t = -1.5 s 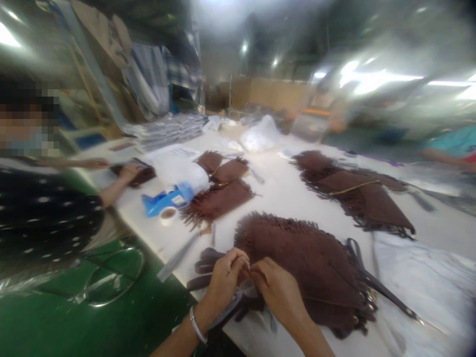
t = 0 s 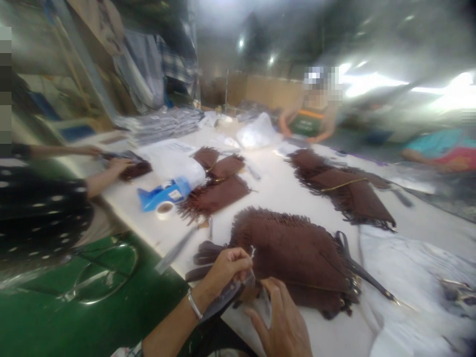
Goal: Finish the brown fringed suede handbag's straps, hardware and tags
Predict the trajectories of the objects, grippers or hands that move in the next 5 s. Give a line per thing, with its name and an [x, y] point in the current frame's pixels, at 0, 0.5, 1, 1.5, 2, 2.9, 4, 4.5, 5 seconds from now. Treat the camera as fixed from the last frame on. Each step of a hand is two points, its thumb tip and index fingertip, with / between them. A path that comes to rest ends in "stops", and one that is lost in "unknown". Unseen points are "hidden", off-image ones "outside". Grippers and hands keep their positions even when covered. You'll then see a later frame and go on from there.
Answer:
brown fringed suede handbag: [292, 256] [292, 256] [292, 256] [292, 256] [292, 256] [292, 256] [294, 257] [284, 255] [225, 189]
brown paper hang tag with string: [250, 291] [248, 287] [249, 292] [245, 281] [239, 271] [233, 267] hidden hidden hidden
left hand: [253, 262]/[252, 269] [247, 272]/[254, 269] [246, 283]/[253, 268] [253, 294]/[255, 272] [251, 282]/[251, 263] [235, 273]/[232, 272] [265, 262]/[254, 248] [259, 256]/[263, 260] [212, 194]/[206, 189]
right hand: [257, 305]/[265, 283] [261, 285]/[261, 290] [252, 270]/[253, 275] [255, 269]/[244, 263] unknown

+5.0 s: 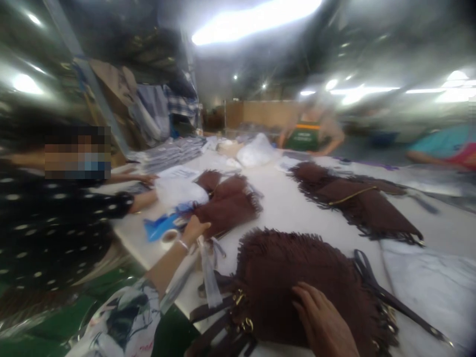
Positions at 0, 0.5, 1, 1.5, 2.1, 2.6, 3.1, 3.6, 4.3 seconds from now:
brown fringed suede handbag: [305, 288] [306, 284] [310, 285] [307, 278] [309, 280] [315, 288] [311, 292] [323, 294] [321, 291]
left hand: [213, 219]/[207, 214] [269, 322]/[256, 280] [252, 305]/[273, 287] [252, 285]/[272, 270] [242, 300]/[251, 300] [258, 309]/[255, 298] [254, 331]/[262, 317] [285, 333]/[277, 331] [293, 337]/[285, 336]
right hand: [297, 304]/[293, 289] [316, 334]/[295, 309] [321, 325]/[304, 295] [328, 301]/[308, 276] [338, 314]/[316, 283] [281, 330]/[281, 318] [288, 333]/[288, 350] [295, 349]/[296, 329] outside

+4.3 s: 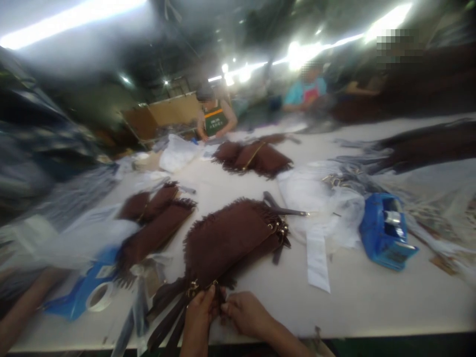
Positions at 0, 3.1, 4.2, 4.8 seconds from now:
brown fringed suede handbag: [232, 239] [278, 215] stops
left hand: [218, 285]/[221, 287] outside outside outside
right hand: [227, 306]/[227, 319] outside outside unknown

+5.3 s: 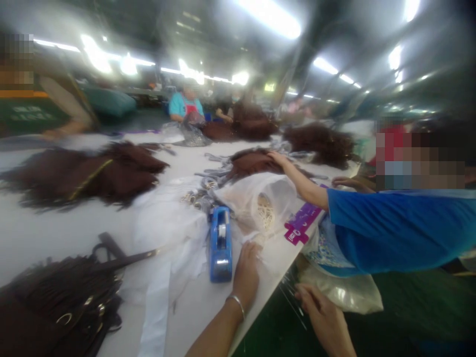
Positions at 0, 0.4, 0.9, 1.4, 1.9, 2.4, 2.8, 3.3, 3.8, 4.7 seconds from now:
left hand: [251, 260]/[260, 247] [255, 268]/[264, 261] [255, 272]/[264, 261] [251, 263]/[255, 256] [248, 258]/[248, 247] [251, 253]/[253, 241] [247, 258]/[250, 243] [248, 260]/[256, 243] [248, 260]/[256, 244] [254, 264]/[257, 245]
right hand: [305, 293]/[299, 289] [278, 273]/[274, 268] [269, 263]/[266, 266] [259, 265]/[258, 264] [271, 265]/[267, 263] [267, 257]/[264, 257] [266, 249]/[263, 249] [284, 275]/[284, 282] [290, 274]/[287, 280] unknown

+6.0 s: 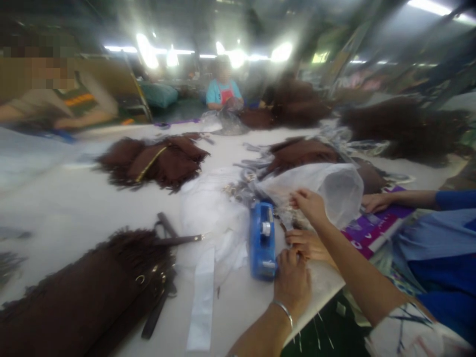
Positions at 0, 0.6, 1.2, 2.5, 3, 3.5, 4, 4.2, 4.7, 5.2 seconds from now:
brown fringed suede handbag: [93, 296] [93, 296] [93, 296] outside outside outside outside outside outside outside
left hand: [310, 272]/[309, 258] [310, 268]/[306, 256] outside/[196, 308] outside outside outside outside outside outside outside
right hand: [290, 195]/[288, 199] [314, 163]/[310, 164] [255, 308]/[258, 287] outside outside outside outside outside outside outside

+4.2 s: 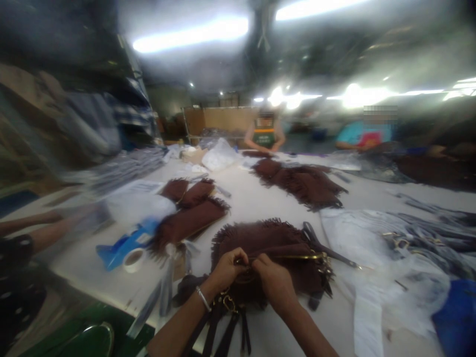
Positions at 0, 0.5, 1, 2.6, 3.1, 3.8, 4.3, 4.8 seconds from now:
brown fringed suede handbag: [266, 256] [266, 256] [267, 253] [316, 236] [316, 236] [296, 255] [287, 258] [287, 258]
coiled plastic-wrapped strap with buckle: hidden hidden hidden hidden [440, 256] [254, 243] [240, 254] [244, 250]
left hand: [246, 271]/[246, 265] [242, 274]/[247, 270] [244, 273]/[247, 271] [343, 233]/[343, 237] [423, 251]/[424, 249] [244, 249]/[246, 235] [240, 264]/[244, 245] [242, 251]/[240, 255]

